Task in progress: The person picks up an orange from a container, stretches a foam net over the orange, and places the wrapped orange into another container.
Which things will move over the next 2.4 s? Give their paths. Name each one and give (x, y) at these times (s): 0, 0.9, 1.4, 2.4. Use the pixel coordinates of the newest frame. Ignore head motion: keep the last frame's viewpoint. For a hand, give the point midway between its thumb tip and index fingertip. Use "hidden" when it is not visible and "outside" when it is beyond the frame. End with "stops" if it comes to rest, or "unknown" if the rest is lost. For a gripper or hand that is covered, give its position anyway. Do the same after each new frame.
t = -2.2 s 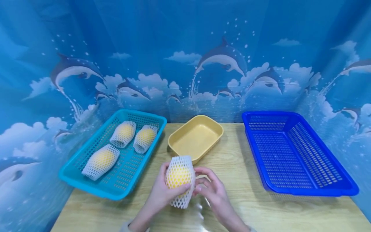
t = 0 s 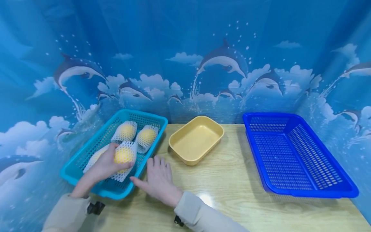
orange wrapped in white foam net: (125, 159) (131, 163) (129, 163) (127, 161)
left hand: (125, 153) (130, 160) (127, 161) (133, 169)
right hand: (139, 173) (139, 173) (139, 176) (176, 159)

